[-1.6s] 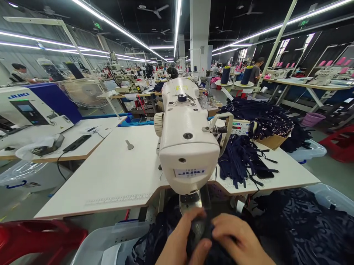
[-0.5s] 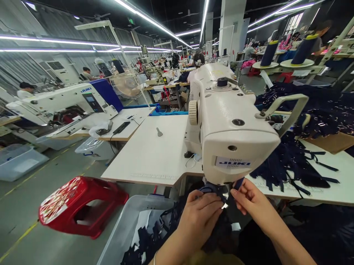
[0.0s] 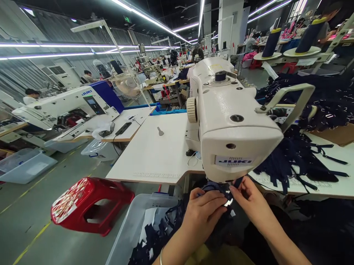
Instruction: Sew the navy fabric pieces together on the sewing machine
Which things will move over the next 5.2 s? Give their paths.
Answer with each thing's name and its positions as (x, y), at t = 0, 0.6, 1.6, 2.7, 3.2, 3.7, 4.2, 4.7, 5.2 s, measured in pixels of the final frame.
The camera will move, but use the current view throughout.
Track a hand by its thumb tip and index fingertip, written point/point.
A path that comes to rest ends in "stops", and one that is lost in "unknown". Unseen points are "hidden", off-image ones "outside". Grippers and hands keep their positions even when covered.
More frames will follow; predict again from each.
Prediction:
navy patterned garment: (217, 217) (221, 218) (219, 214) (226, 212) (227, 212) (229, 212) (230, 212) (231, 213) (234, 214)
left hand: (226, 207)/(229, 202) (228, 207)/(231, 201) (226, 206)/(231, 197) (230, 199)/(228, 187) (231, 201)/(228, 188) (230, 198)/(225, 187) (233, 206)/(228, 189) stops
right hand: (230, 185)/(234, 189) (230, 184)/(232, 188) (229, 178)/(233, 183) (225, 173)/(225, 175) unknown

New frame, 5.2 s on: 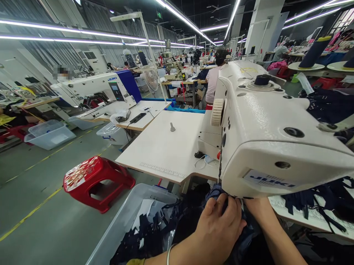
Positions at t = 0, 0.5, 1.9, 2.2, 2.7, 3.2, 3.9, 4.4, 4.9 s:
navy patterned garment: (241, 232) (242, 229) (232, 241) (227, 239) (239, 238) (242, 237) (242, 231) (253, 226) (254, 231)
left hand: (242, 220)/(240, 201) (241, 220)/(240, 201) (245, 254)/(226, 247) (219, 212)/(215, 217) (234, 228)/(246, 215) (237, 219)/(238, 202) (238, 216)/(236, 199) outside/(240, 203) (239, 242)/(233, 212)

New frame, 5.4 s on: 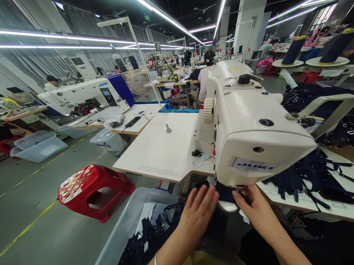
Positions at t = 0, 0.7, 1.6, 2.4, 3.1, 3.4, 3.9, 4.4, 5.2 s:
navy patterned garment: (220, 210) (222, 204) (221, 204) (211, 203) (212, 199) (211, 201) (206, 201) stops
left hand: (204, 205)/(215, 191) (217, 207)/(228, 196) (221, 208)/(230, 197) (197, 195)/(211, 193) (212, 203)/(229, 205) (218, 206)/(230, 196) (221, 212)/(233, 202) (219, 209)/(231, 198) (218, 206)/(231, 197)
right hand: (234, 191)/(236, 190) (236, 188)/(229, 187) (237, 188)/(234, 195) (236, 188)/(239, 201) (236, 187)/(238, 199) (236, 187)/(237, 198) (238, 191)/(229, 185) (237, 188)/(235, 198) (237, 189)/(237, 199)

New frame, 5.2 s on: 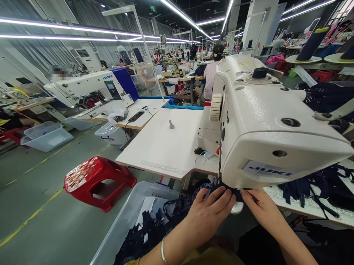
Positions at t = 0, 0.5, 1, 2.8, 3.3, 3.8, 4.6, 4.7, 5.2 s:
navy patterned garment: (207, 199) (208, 198) (207, 197) (254, 240) (249, 246) (228, 245) (228, 254) (229, 253) (215, 245)
left hand: (221, 207)/(234, 199) (222, 209)/(234, 199) (221, 208)/(231, 197) (172, 206)/(166, 217) (152, 202)/(151, 204) (176, 189)/(168, 190) (242, 248)/(236, 235) (231, 231)/(233, 237) (215, 217)/(218, 220)

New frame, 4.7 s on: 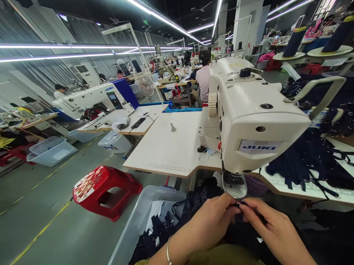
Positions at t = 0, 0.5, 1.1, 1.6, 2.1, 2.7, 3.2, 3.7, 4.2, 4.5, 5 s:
navy patterned garment: (237, 230) (224, 226) (227, 225) (241, 221) (237, 220) (243, 228) (244, 233) (247, 234) stops
left hand: (237, 211)/(239, 216) (222, 202)/(225, 205) (226, 204)/(227, 204) (238, 203)/(238, 199) (227, 207)/(229, 202) (245, 221)/(246, 222) (244, 221)/(242, 224) (246, 219)/(245, 220) (241, 216)/(241, 223) (245, 221)/(246, 219) (246, 220)/(243, 220)
right hand: (243, 208)/(240, 210) (234, 208)/(227, 197) (236, 209)/(225, 189) (249, 194)/(243, 189) (248, 215)/(248, 223) (250, 211)/(243, 212) (247, 214)/(247, 213) (249, 208)/(247, 207) (252, 218)/(252, 217) (252, 224)/(254, 229) (252, 221)/(252, 227)

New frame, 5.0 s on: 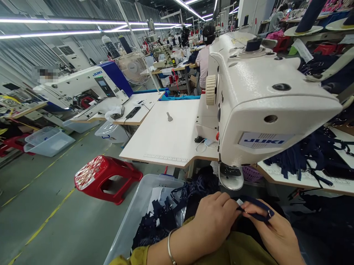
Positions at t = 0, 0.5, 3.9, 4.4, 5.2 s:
navy patterned garment: (242, 225) (218, 194) (233, 194) (311, 229) outside
left hand: (240, 211)/(237, 211) (223, 173)/(220, 174) (226, 195)/(209, 175) unknown
right hand: (246, 212)/(245, 217) (235, 177)/(236, 174) (250, 170)/(244, 171) unknown

